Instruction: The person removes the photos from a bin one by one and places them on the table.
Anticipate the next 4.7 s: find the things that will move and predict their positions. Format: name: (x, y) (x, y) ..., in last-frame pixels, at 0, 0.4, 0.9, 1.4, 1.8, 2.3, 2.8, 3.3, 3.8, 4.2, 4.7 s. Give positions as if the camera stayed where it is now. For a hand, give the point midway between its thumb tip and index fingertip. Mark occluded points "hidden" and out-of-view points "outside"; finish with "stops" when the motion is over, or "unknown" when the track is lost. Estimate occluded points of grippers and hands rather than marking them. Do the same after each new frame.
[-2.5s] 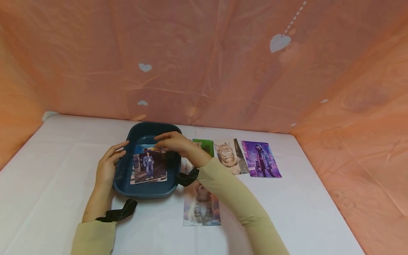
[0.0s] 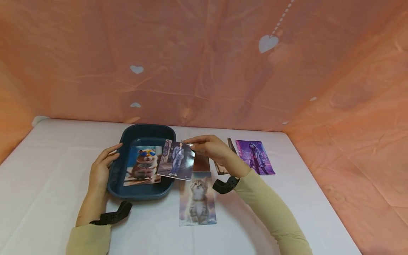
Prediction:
photo of a person in blue clothes: (177, 160) (196, 166) (214, 176) (226, 190) (229, 194) stops
right hand: (185, 144) (204, 151) (220, 162) (229, 175) (232, 179) (235, 169) (220, 158) (195, 145) (170, 140) (156, 138) (147, 139)

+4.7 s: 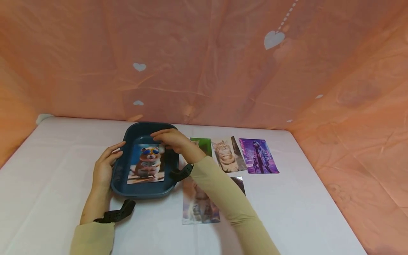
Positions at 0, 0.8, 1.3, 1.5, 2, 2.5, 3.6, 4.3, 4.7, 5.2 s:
photo of a hamster wearing sunglasses: (147, 164) (142, 168) (146, 171) (146, 169) (144, 164) (151, 159) (194, 166) (224, 170) (243, 177) (259, 185)
right hand: (150, 137) (146, 148) (143, 152) (144, 151) (150, 144) (161, 142) (203, 150) (231, 156) (246, 161) (255, 166)

